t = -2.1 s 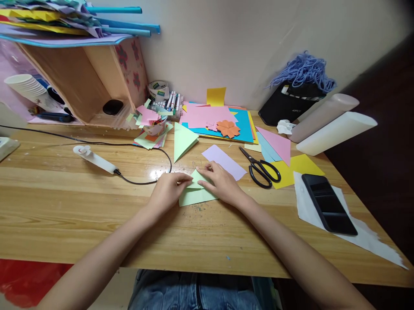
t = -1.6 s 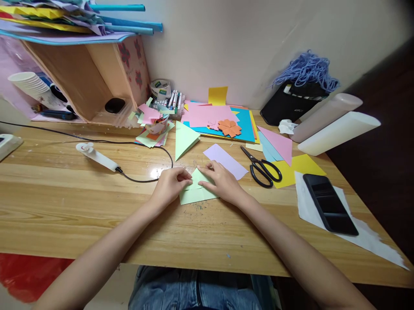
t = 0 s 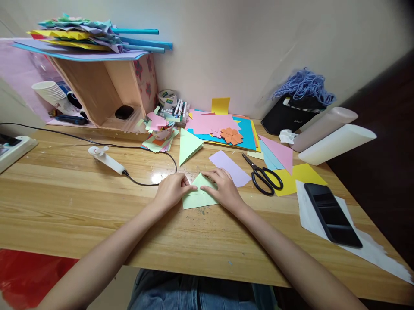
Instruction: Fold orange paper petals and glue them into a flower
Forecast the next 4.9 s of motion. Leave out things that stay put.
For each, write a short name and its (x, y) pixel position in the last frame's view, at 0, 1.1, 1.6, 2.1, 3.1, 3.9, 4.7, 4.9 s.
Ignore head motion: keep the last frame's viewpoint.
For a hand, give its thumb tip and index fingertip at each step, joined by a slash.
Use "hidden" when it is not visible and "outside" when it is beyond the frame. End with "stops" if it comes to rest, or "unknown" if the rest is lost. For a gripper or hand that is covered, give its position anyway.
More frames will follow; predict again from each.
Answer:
folded light green origami paper: (199, 194) (208, 192) (207, 195) (210, 191) (205, 182) (203, 179) stops
left hand: (197, 188)/(187, 188) (201, 182)/(207, 179) (200, 182)/(200, 183) (201, 183)/(202, 186) (196, 189)/(201, 192) (198, 181)/(196, 186) (198, 179)/(192, 184) (198, 179)/(191, 184)
right hand: (202, 187)/(201, 174) (211, 178)/(212, 182) (213, 177)/(215, 182) (215, 177)/(216, 180) (212, 192)/(208, 195) (209, 182)/(214, 184) (206, 177)/(214, 183) (207, 178)/(215, 183)

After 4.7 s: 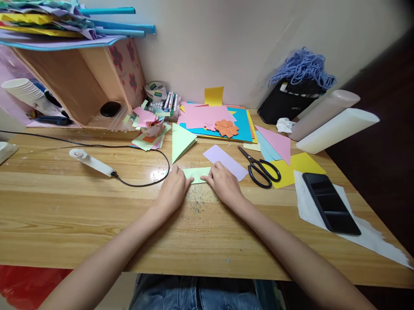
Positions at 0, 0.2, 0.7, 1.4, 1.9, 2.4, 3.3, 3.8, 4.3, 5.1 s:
folded light green origami paper: (197, 175) (197, 175) (199, 174) (204, 175) (202, 175) (204, 174) (200, 195) (204, 200) (207, 204) (205, 199)
left hand: (192, 177)/(186, 183) (191, 177)/(185, 182) (190, 178)/(196, 171) (193, 181)/(198, 171) (180, 184)/(200, 175) (198, 186)/(203, 177) (199, 185)/(205, 185) (204, 190)/(206, 195) (206, 194)/(203, 200) (205, 193)/(203, 196)
right hand: (200, 174)/(209, 179) (201, 175)/(210, 180) (203, 175)/(208, 177) (215, 186)/(208, 185) (222, 182)/(214, 183) (216, 181)/(211, 183) (214, 184)/(209, 180) (211, 187)/(210, 190) (206, 190)/(207, 194) (206, 187)/(208, 191)

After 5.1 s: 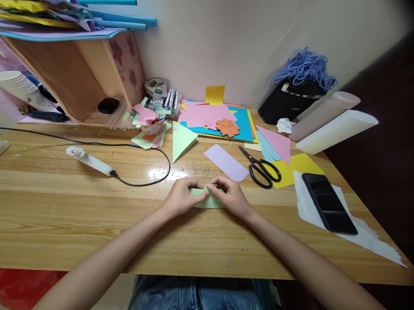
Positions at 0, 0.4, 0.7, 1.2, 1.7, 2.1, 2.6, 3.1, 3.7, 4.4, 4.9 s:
folded light green origami paper: (207, 199) (206, 195) (204, 196) (208, 187) (206, 194) (207, 198) (209, 199) (209, 199) (205, 197) (206, 201) (199, 182)
left hand: (207, 193)/(205, 196) (208, 187)/(205, 193) (206, 185)/(204, 197) (194, 185)/(206, 178) (200, 183)/(200, 188) (204, 185)/(202, 192) (209, 190)/(202, 187) (209, 189)/(202, 192) (205, 186)/(201, 181) (206, 190)/(204, 182) (199, 180)/(193, 174)
right hand: (209, 187)/(210, 191) (209, 187)/(212, 188) (209, 187)/(213, 186) (217, 178)/(221, 179) (210, 187)/(205, 185) (208, 189)/(209, 192) (210, 187)/(211, 191) (210, 188)/(211, 191) (209, 188)/(212, 190) (211, 184)/(211, 191) (202, 171)/(205, 173)

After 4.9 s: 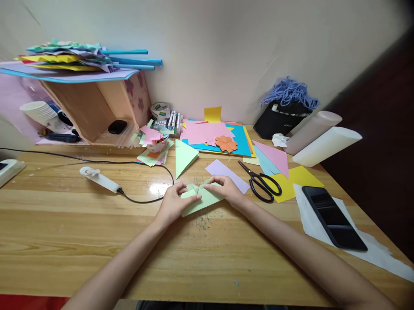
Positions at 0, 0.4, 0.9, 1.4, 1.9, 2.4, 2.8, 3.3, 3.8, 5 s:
folded light green origami paper: (202, 198) (201, 203) (196, 204) (195, 211) (198, 218) (198, 216) (197, 215) (198, 218) (196, 209) (201, 219)
left hand: (203, 196)/(196, 189) (198, 192)/(195, 196) (197, 191)/(195, 196) (198, 197)/(196, 201) (201, 202)/(198, 208) (201, 200)/(198, 208) (201, 200)/(199, 205) (201, 204)/(197, 201) (198, 193)/(198, 200) (204, 203)/(201, 211)
right hand: (204, 187)/(208, 189) (206, 181)/(207, 194) (203, 195)/(204, 198) (202, 195)/(203, 199) (201, 198)/(203, 201) (202, 197)/(204, 201) (200, 202)/(205, 199) (201, 205)/(204, 203) (200, 199)/(205, 197) (206, 205)/(207, 206)

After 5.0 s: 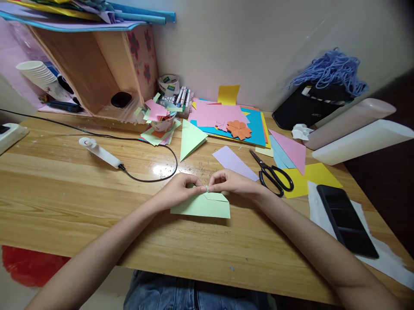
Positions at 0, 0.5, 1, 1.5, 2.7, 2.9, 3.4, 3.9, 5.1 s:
folded light green origami paper: (202, 204) (202, 201) (202, 203) (200, 205) (200, 208) (199, 208) (200, 201) (203, 189) (208, 200)
left hand: (208, 189)/(203, 196) (206, 186)/(202, 193) (207, 188)/(203, 194) (207, 189)/(201, 195) (204, 196)/(201, 199) (204, 196)/(201, 199) (205, 191)/(202, 191) (200, 179)/(198, 169) (201, 183)/(199, 186)
right hand: (209, 191)/(210, 192) (208, 186)/(210, 189) (210, 190)/(211, 194) (207, 192)/(210, 194) (206, 193)/(208, 196) (206, 192)/(208, 195) (207, 191)/(212, 193) (204, 179)/(206, 181) (206, 190)/(209, 191)

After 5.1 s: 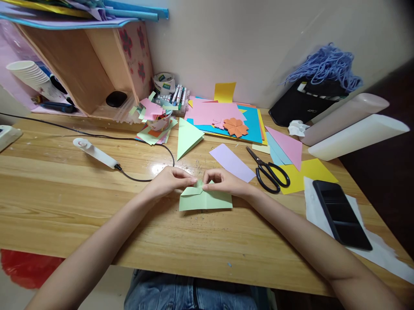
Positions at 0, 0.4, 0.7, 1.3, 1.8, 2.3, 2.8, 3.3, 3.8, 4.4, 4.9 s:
folded light green origami paper: (205, 198) (205, 201) (204, 201) (204, 203) (204, 201) (203, 195) (205, 200) (205, 199) (197, 174) (201, 196) (200, 198)
left hand: (197, 182)/(196, 185) (200, 192)/(196, 192) (198, 192)/(197, 194) (198, 193)/(194, 195) (198, 190)/(197, 194) (201, 183)/(198, 169) (200, 185)/(193, 176) (199, 183)/(198, 174) (190, 167)/(189, 160) (202, 179)/(200, 188) (195, 174)/(195, 182)
right hand: (203, 189)/(206, 189) (202, 192)/(204, 194) (201, 194)/(205, 194) (202, 195)/(205, 196) (201, 193)/(204, 193) (201, 181)/(203, 183) (202, 181)/(204, 184) (202, 181)/(204, 185) (209, 165)/(205, 167) (203, 175)/(202, 176) (209, 180)/(194, 173)

